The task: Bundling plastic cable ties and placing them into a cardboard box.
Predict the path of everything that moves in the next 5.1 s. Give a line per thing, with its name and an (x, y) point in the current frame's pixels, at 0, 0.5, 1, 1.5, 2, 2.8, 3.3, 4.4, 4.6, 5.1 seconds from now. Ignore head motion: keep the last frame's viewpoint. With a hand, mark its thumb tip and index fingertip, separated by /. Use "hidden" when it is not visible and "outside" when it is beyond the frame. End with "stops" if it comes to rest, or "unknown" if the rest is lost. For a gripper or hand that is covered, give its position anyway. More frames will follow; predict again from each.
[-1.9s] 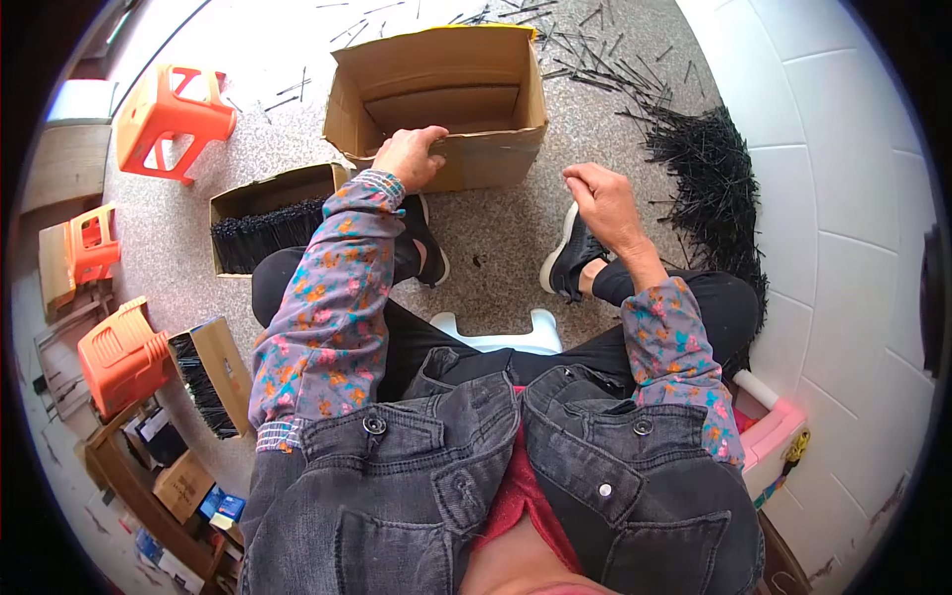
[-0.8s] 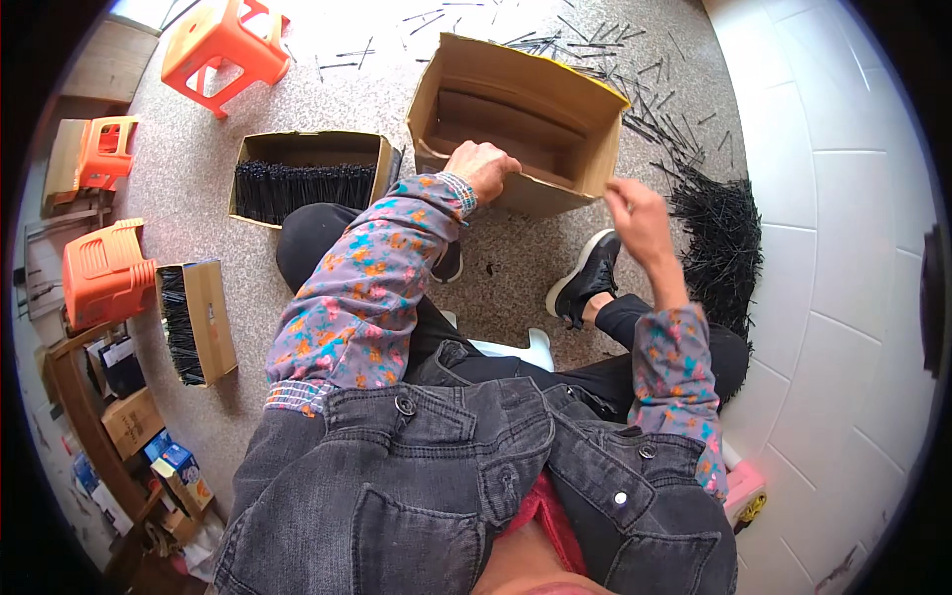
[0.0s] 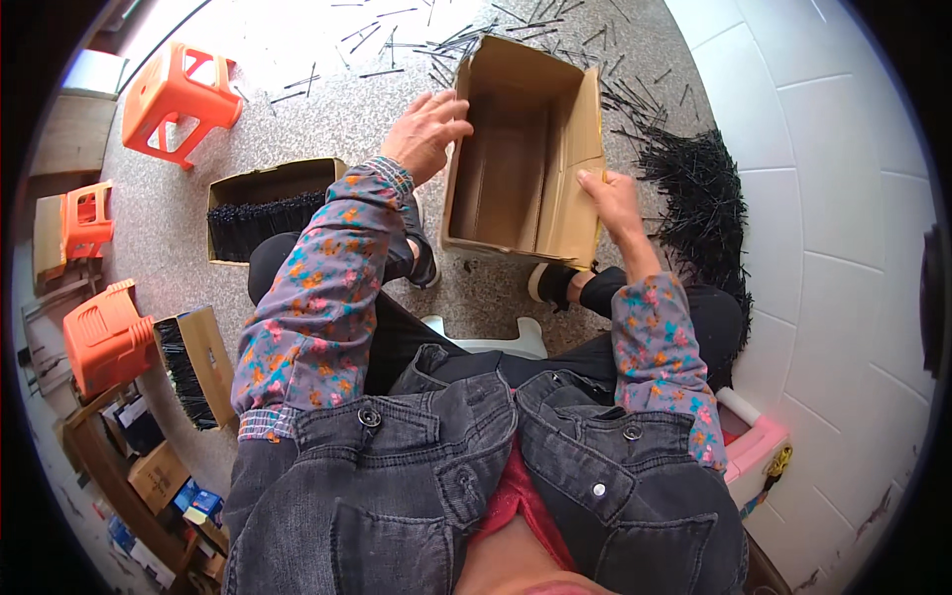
large open cardboard box: (524, 152) (518, 171) (502, 176) (513, 198) (511, 175) (500, 163) (505, 167) (423, 74) (410, 70) (393, 76)
left hand: (448, 132)/(470, 129) (468, 162)/(463, 129) (517, 236)/(507, 227) (536, 253)/(513, 252) (522, 250)/(522, 231) (467, 200)/(470, 222) (491, 216)/(499, 220) (382, 109)/(385, 108) (372, 104)/(377, 103) (317, 86)/(310, 112)
right hand: (580, 178)/(577, 186) (521, 219)/(521, 220) (562, 170)/(558, 175) (514, 172)/(504, 167) (528, 155)/(512, 135) (526, 220)/(507, 210) (523, 146)/(504, 122) (661, 142)/(653, 122) (720, 220)/(719, 209) (633, 232)/(631, 221)

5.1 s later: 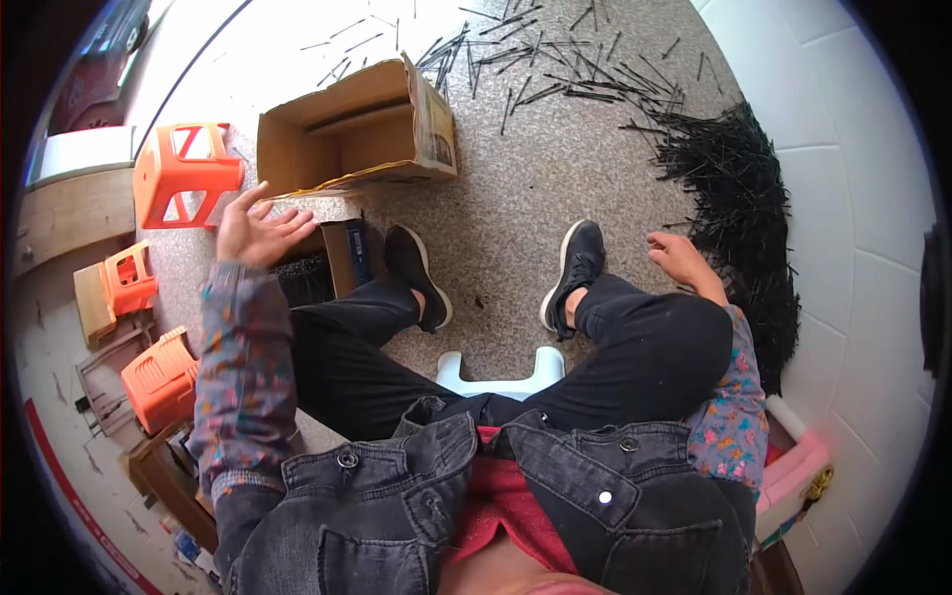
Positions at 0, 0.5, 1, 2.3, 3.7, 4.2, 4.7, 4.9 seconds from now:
bundle of black cable ties: hidden (609, 96) (582, 93) (545, 232) (433, 232) (436, 242) (407, 230) (397, 227)
left hand: (268, 184)/(280, 198) (455, 302)/(470, 252) (430, 266)/(436, 237) (450, 163)/(481, 161) (470, 180)/(486, 180) (473, 193)/(492, 177) (426, 155)/(450, 155) (409, 161)/(428, 157)
right hand: (652, 254)/(651, 238) (609, 151)/(608, 142) (601, 111)/(602, 100) (552, 237)/(559, 245) (527, 232)/(529, 231) (527, 231)/(524, 234) (528, 235)/(519, 241) (561, 188)/(543, 194)

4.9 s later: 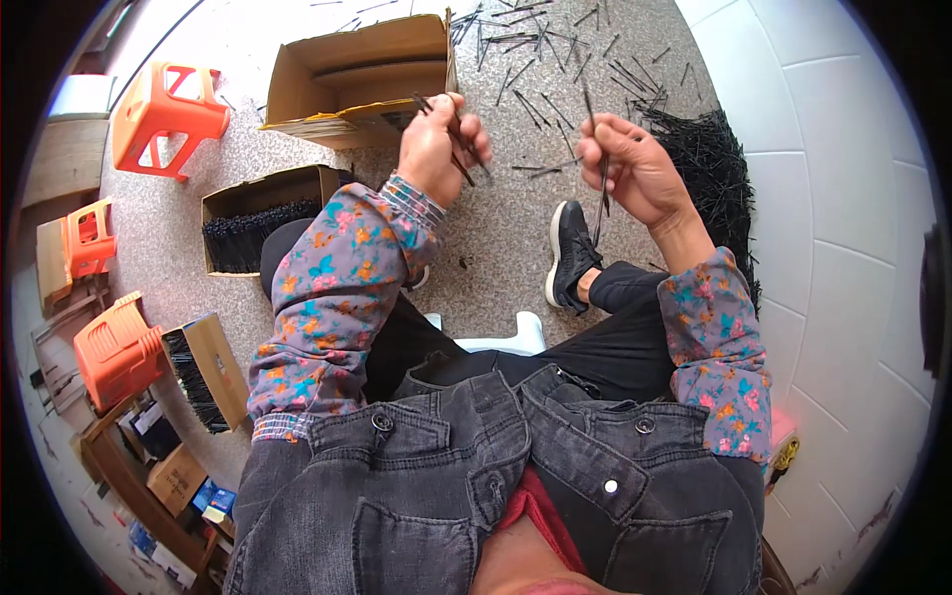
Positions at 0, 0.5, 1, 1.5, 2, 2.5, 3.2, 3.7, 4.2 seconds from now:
bundle of black cable ties: (451, 140) (497, 165) (495, 159) (489, 163) (493, 172) (449, 141) (506, 187) stops
left hand: (452, 95)/(469, 96) (534, 139)/(546, 132) (519, 120)/(538, 128) (517, 135)/(524, 142) (532, 147)/(531, 143) (460, 112)/(459, 122) (545, 167)/(541, 194) (532, 167)/(549, 185) (535, 174)/(548, 190)
right hand: (597, 131)/(578, 136) (601, 116)/(588, 116) (588, 119)/(577, 117) (596, 120)/(591, 122) (580, 124)/(575, 123) (593, 120)/(588, 120) (590, 120)/(582, 114) (575, 151)/(554, 138) (572, 143)/(557, 129)

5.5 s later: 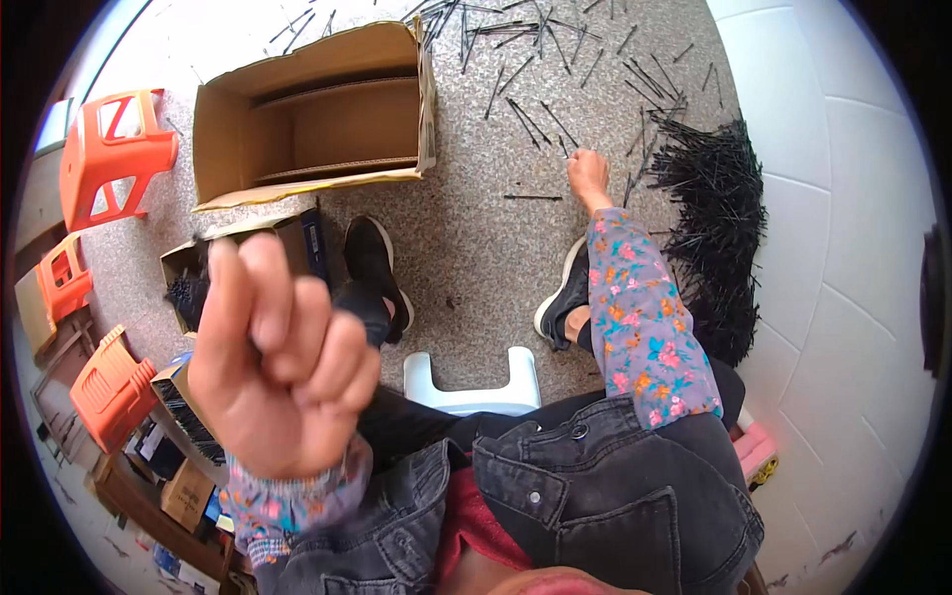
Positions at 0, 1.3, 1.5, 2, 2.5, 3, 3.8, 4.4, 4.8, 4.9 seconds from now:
bundle of black cable ties: (208, 275) (270, 255) (267, 259) (274, 241) (270, 246) (243, 257) (400, 259) (462, 295) (467, 275) (455, 255)
small bunch of black cable ties: (547, 128) (542, 139) (545, 144) (527, 70) (498, 101) (519, 170) (481, 249) (499, 299) hidden hidden
left hand: (214, 241)/(265, 328) (280, 234)/(320, 315) (282, 238)/(321, 321) (288, 227)/(322, 302) (280, 228)/(312, 301) (261, 236)/(289, 302) (387, 192)/(440, 188) (469, 252)/(508, 254) (465, 229)/(482, 206) (448, 218)/(465, 196)
right hand: (569, 162)/(573, 162) (545, 135)/(546, 135) (558, 142)/(558, 140) (516, 76)/(525, 80) (492, 89)/(505, 91) (522, 179)/(524, 172) (471, 235)/(462, 241) (490, 297)/(491, 318) (504, 279)/(499, 296) (530, 280)/(515, 294)

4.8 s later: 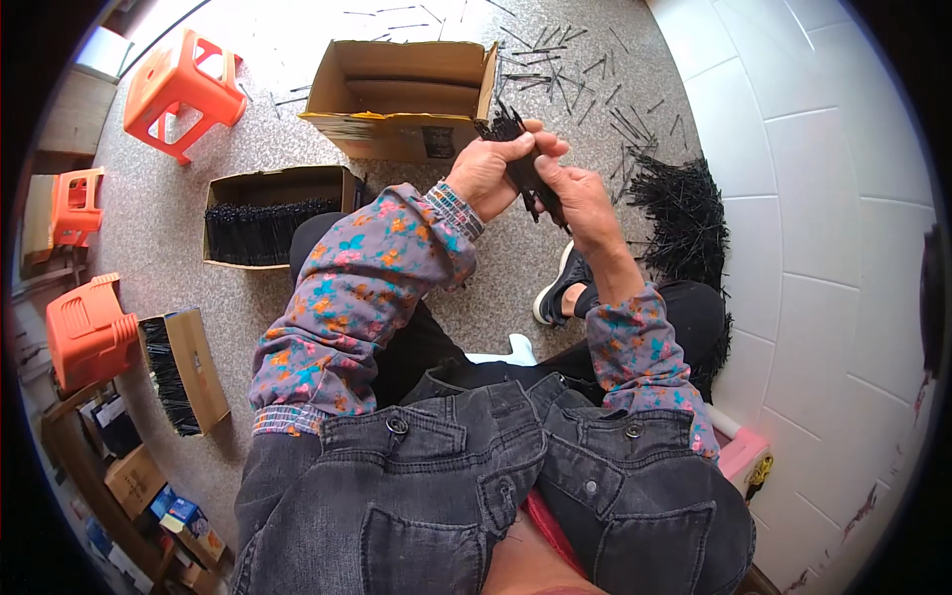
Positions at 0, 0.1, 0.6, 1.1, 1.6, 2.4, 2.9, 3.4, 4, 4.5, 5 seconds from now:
large open cardboard box: (400, 100) (400, 100) (400, 100) (400, 100) (400, 100) (400, 100) (415, 108) (415, 115) (419, 118) (416, 116) (413, 100)
bundle of black cable ties: (521, 164) (514, 153) (499, 143) (534, 200) (535, 224) (386, 95) (405, 142) (430, 170) (454, 133) stops
left hand: (526, 130)/(534, 125) (517, 124)/(525, 119) (494, 111)/(504, 107) (558, 184)/(569, 195) (564, 200)/(572, 210) (412, 82)/(413, 90) (419, 122)/(421, 130) (424, 149)/(423, 137) (470, 103)/(480, 91) (446, 106)/(440, 99) (434, 121)/(423, 125)
right hand: (545, 161)/(537, 185) (560, 163)/(547, 184) (618, 197)/(606, 198) (583, 157)/(575, 154) (573, 164)/(531, 160) (463, 97)/(457, 91) (471, 141)/(463, 127) (471, 148)/(462, 131) (475, 148)/(465, 131) (473, 146)/(463, 127) (476, 139)/(468, 121)

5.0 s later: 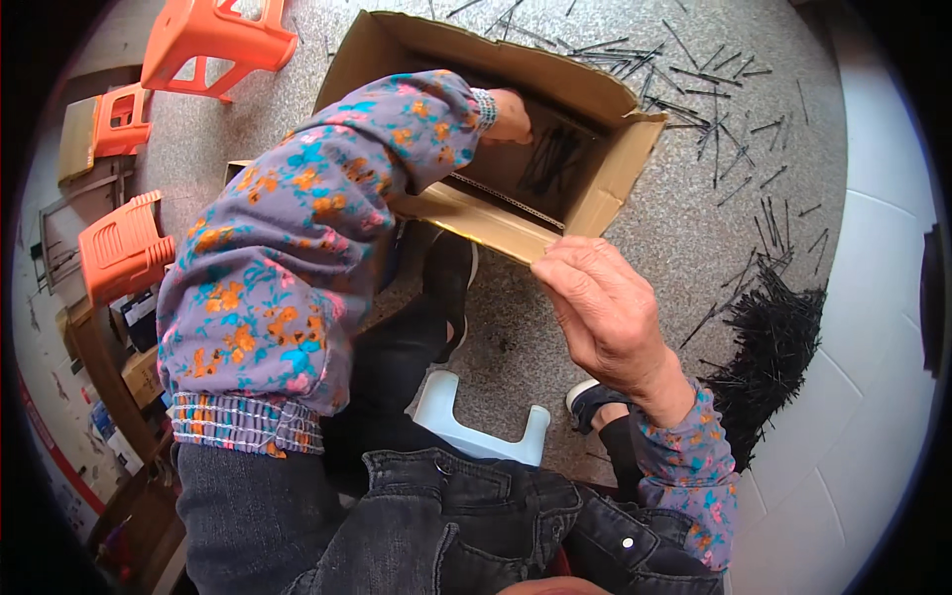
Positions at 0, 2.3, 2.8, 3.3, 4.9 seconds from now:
right hand: (554, 292)/(549, 268) (687, 501)/(693, 493) (754, 450)/(750, 441) (779, 368)/(782, 394) (796, 435)/(787, 436)

